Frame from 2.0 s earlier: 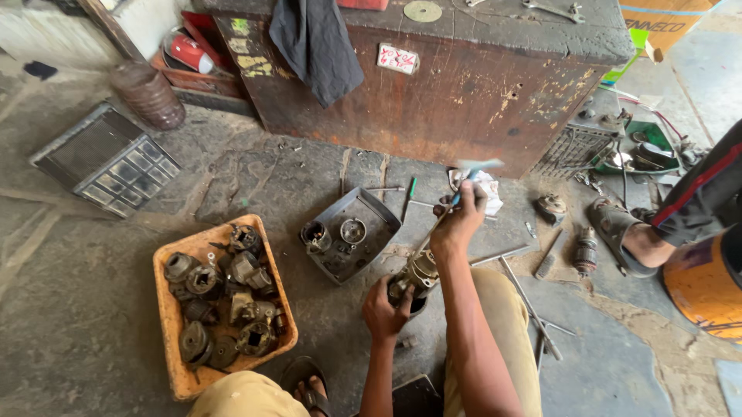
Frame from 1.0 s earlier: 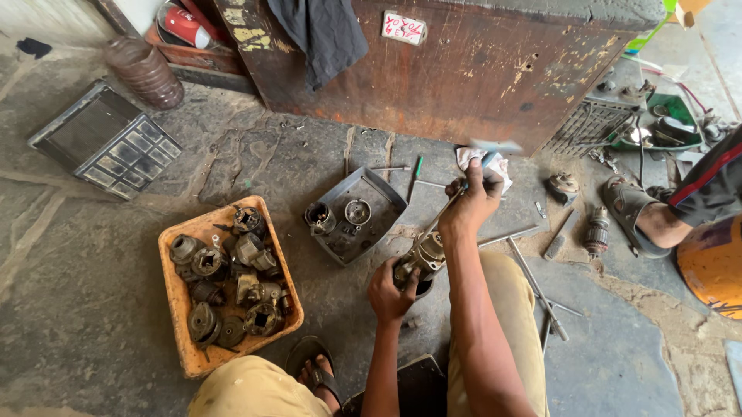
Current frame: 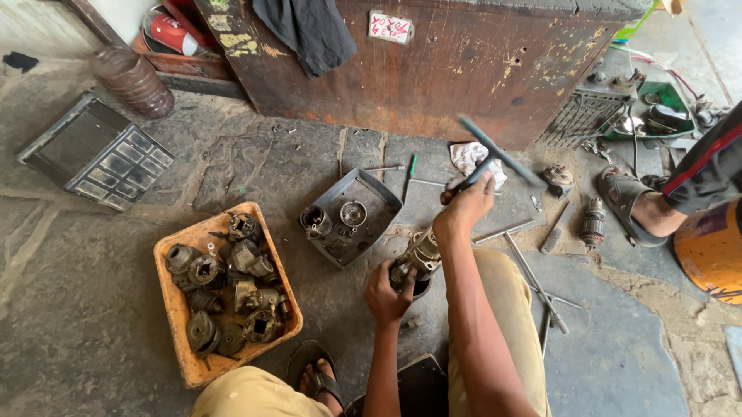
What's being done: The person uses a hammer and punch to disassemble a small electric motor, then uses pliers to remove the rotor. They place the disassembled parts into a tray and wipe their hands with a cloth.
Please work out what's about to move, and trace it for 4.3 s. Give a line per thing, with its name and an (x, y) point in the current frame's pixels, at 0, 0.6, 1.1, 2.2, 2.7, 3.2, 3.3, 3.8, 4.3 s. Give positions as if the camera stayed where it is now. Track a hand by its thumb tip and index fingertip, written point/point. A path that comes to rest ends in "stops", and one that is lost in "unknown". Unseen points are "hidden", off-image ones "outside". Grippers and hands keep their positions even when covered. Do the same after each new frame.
blue T-handle socket wrench: (463, 188) (446, 187) (450, 184) stops
right hand: (488, 170)/(477, 162) (473, 163)/(450, 168) (480, 156)/(452, 165) (475, 153)/(448, 162) (477, 158)/(451, 164) (476, 158)/(451, 161) (479, 160)/(456, 165) (478, 159)/(449, 168) (474, 160)/(449, 166)

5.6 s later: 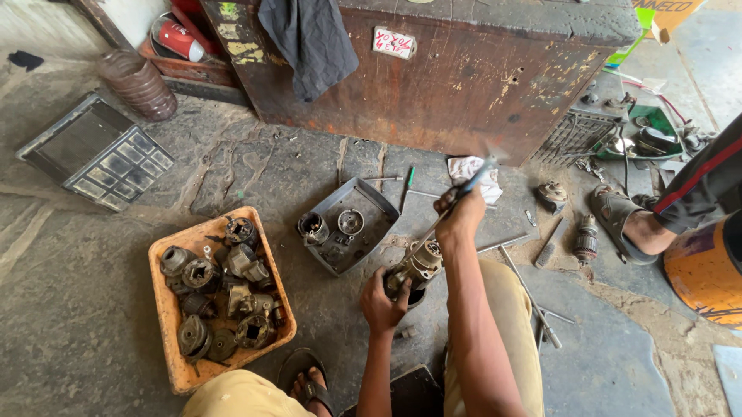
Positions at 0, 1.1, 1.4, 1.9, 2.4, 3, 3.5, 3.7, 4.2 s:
right hand: (477, 174)/(463, 186) (473, 176)/(458, 183) (470, 173)/(472, 181) (481, 180)/(466, 177) (485, 179)/(461, 176) (478, 175)/(453, 173) (472, 173)/(455, 178) (485, 174)/(454, 177) (478, 171)/(450, 174)

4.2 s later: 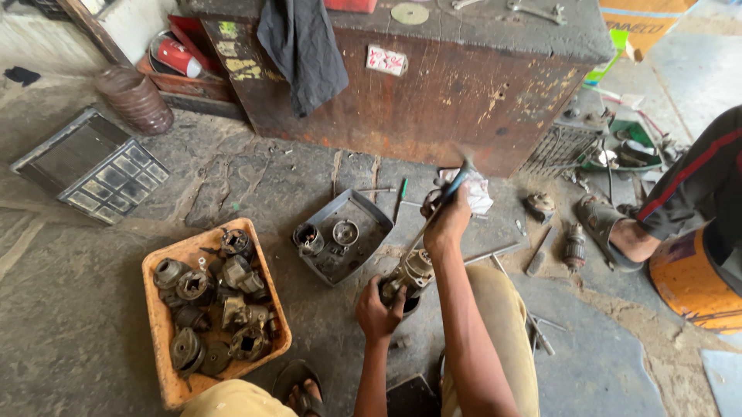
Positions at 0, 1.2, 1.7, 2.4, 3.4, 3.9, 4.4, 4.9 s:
right hand: (468, 181)/(442, 184) (460, 185)/(457, 188) (453, 184)/(453, 184) (454, 179)/(452, 186) (465, 181)/(449, 182) (460, 179)/(435, 181) (462, 178)/(443, 187) (459, 179)/(441, 184)

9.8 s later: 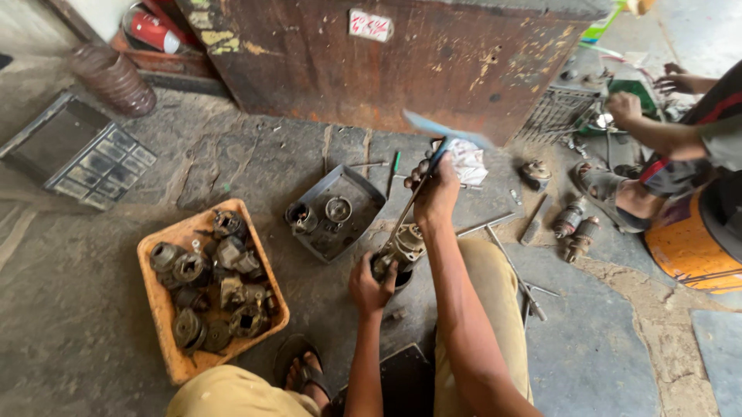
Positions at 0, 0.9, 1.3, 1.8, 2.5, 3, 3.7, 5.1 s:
blue T-handle socket wrench: (425, 177) (440, 181) (428, 178) stops
right hand: (448, 156)/(430, 159) (472, 160)/(447, 151) (450, 157)/(442, 159) (445, 155)/(443, 161) (453, 158)/(430, 158) (450, 156)/(431, 159) (468, 155)/(428, 157) (448, 156)/(445, 159)

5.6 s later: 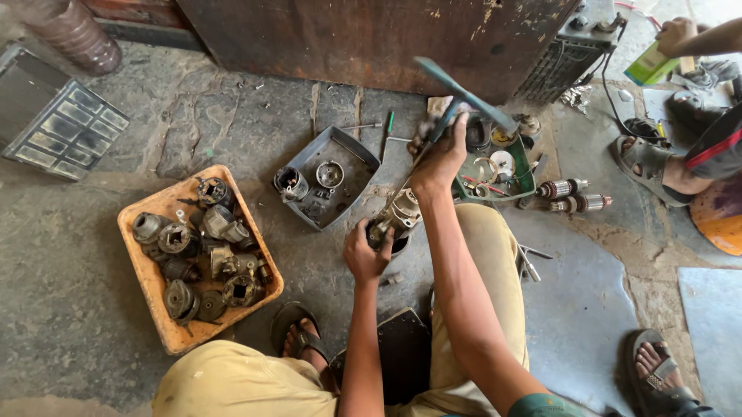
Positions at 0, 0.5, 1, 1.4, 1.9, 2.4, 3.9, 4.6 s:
blue T-handle socket wrench: (430, 145) (441, 143) (449, 147) (526, 162) (581, 193) (611, 207) (497, 221) (468, 268)
metal starter motor housing: (397, 217) (399, 215) (402, 215) (400, 214) (396, 216) (391, 224) (402, 232) (404, 239)
left hand: (397, 218)/(368, 206) (399, 218)/(372, 206) (402, 222)/(379, 205) (395, 224)/(377, 212) (378, 223)/(373, 229) (374, 224)/(365, 226) (390, 255)/(382, 223) (397, 258)/(380, 232)
right hand: (465, 115)/(435, 120) (479, 115)/(441, 122) (490, 118)/(459, 127) (573, 131)/(555, 139) (631, 161)/(613, 168) (663, 181)/(647, 188) (479, 217)/(475, 220) (450, 230)/(450, 229)

